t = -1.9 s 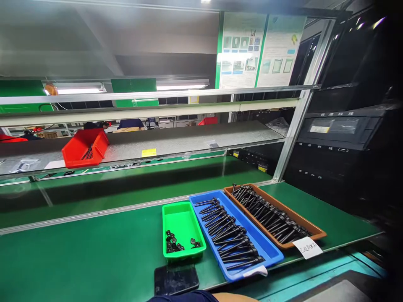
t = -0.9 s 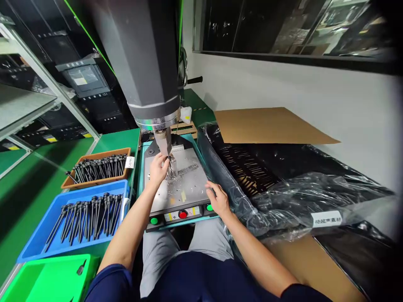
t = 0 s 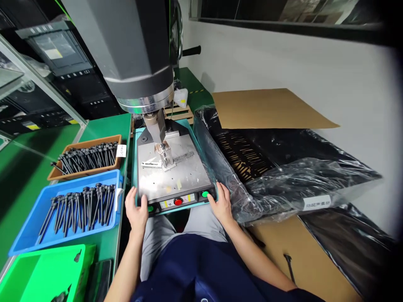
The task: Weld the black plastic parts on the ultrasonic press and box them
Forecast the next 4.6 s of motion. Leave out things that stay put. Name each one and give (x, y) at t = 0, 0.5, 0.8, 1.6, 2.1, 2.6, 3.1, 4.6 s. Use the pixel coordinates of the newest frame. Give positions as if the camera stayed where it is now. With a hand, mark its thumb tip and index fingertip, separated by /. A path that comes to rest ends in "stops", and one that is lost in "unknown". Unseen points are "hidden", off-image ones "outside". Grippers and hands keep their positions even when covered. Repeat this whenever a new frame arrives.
clear plastic film sheet: (165, 157) (165, 157) (165, 157) (165, 157) (157, 170) (162, 177) (164, 165) (163, 159)
black plastic stem with round head: (164, 154) (164, 154) (164, 154) (164, 154) (164, 154) (164, 154) (162, 150) (155, 198)
left hand: (144, 195)/(136, 187) (148, 207)/(137, 199) (145, 207)/(137, 199) (150, 176)/(147, 176) (149, 186)/(150, 181) (146, 183)/(145, 177) (145, 160)/(143, 152) (155, 214)/(154, 212)
right hand: (209, 194)/(216, 182) (206, 194)/(214, 184) (206, 196)/(214, 183) (208, 199)/(216, 188) (171, 208)/(170, 201) (177, 184)/(175, 183) (159, 149)/(160, 143) (148, 201)/(154, 192)

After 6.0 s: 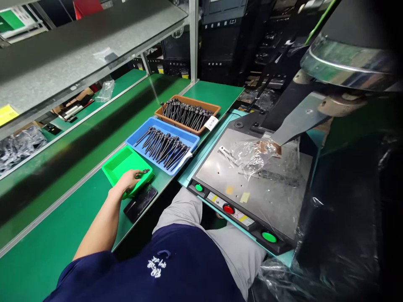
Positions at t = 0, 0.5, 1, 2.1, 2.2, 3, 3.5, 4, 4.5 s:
clear plastic film sheet: (253, 157) (253, 157) (253, 157) (253, 157) (253, 157) (253, 157) (272, 162) (332, 167) (299, 172)
black plastic stem with round head: hidden hidden hidden (230, 207) (229, 208) (242, 211) (305, 208) outside (356, 247)
small black plastic cap: hidden (142, 172) (179, 165) (230, 193) (229, 195) hidden hidden hidden hidden
left hand: (141, 180)/(142, 173) (144, 178)/(143, 177) (177, 167)/(177, 163) (225, 194)/(225, 189) (225, 196)/(226, 190) (226, 154)/(225, 155) (234, 152)/(229, 150) (259, 157)/(258, 141) (257, 162)/(256, 147)

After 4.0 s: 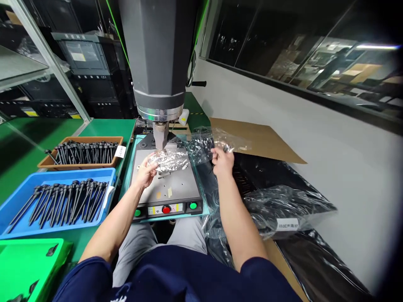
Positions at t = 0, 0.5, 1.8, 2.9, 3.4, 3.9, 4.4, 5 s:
clear plastic film sheet: (186, 154) (180, 162) (168, 162) (167, 169) (163, 160) (144, 131) (145, 140) (156, 155)
black plastic stem with round head: (214, 154) (210, 183) (161, 161) stops
left hand: (158, 164)/(154, 155) (160, 168)/(157, 159) (155, 160)/(153, 160) (149, 172)/(153, 172) (147, 151)/(145, 150) (126, 127)/(120, 125) (128, 139)/(121, 137) (144, 160)/(137, 155)
right hand: (214, 149)/(219, 145) (212, 171)/(212, 174) (160, 155)/(161, 148) (164, 162)/(163, 161) (177, 154)/(175, 153) (163, 120)/(163, 124) (163, 132)/(166, 135) (176, 148)/(180, 151)

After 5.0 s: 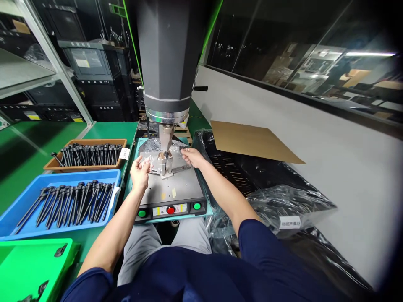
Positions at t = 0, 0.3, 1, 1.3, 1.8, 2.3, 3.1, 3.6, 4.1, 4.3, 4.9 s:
left hand: (150, 161)/(142, 156) (152, 166)/(145, 160) (152, 164)/(145, 159) (153, 167)/(146, 162) (154, 168)/(147, 162) (143, 178)/(136, 173) (140, 212)/(133, 202) (151, 189)/(149, 187) (152, 165)/(151, 164) (153, 165)/(151, 161) (153, 162)/(151, 158)
right hand: (180, 150)/(183, 153) (181, 154)/(183, 154) (184, 151)/(185, 154) (189, 153)/(193, 152) (187, 157)/(189, 156) (195, 171)/(198, 165) (199, 208)/(203, 195) (199, 203)/(202, 195) (164, 179)/(166, 173) (167, 168)/(169, 164) (165, 157)/(165, 153)

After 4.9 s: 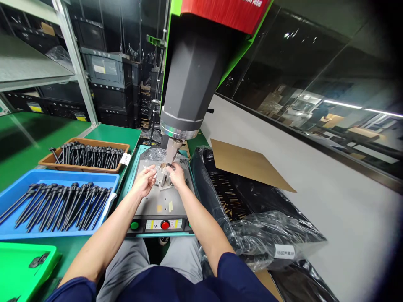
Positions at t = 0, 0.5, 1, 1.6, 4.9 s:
black plastic stem with round head: (165, 174) (170, 198) (164, 196) (105, 199) hidden
left hand: (156, 171)/(154, 166) (157, 177)/(154, 172) (158, 199)/(157, 192) (112, 205)/(111, 205) (164, 249)/(165, 238)
right hand: (167, 167)/(168, 163) (169, 189)/(172, 187) (162, 201)/(165, 192) (167, 200)/(166, 198) unknown

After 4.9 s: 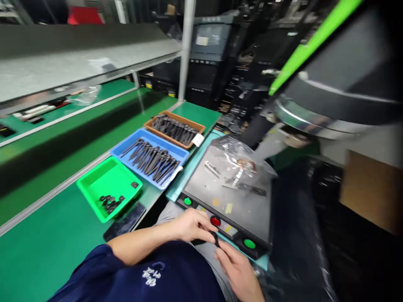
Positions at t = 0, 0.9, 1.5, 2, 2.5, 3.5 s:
clear plastic film sheet: (239, 164) (239, 164) (251, 163) (252, 157) (247, 157) (248, 165)
black plastic stem with round head: (216, 240) (230, 209) (248, 177) (246, 170) stops
left hand: (218, 245)/(221, 234) (229, 170)/(226, 165) (248, 169)/(243, 158) (253, 161)/(248, 148) (251, 162)/(246, 151) (247, 166)/(241, 151)

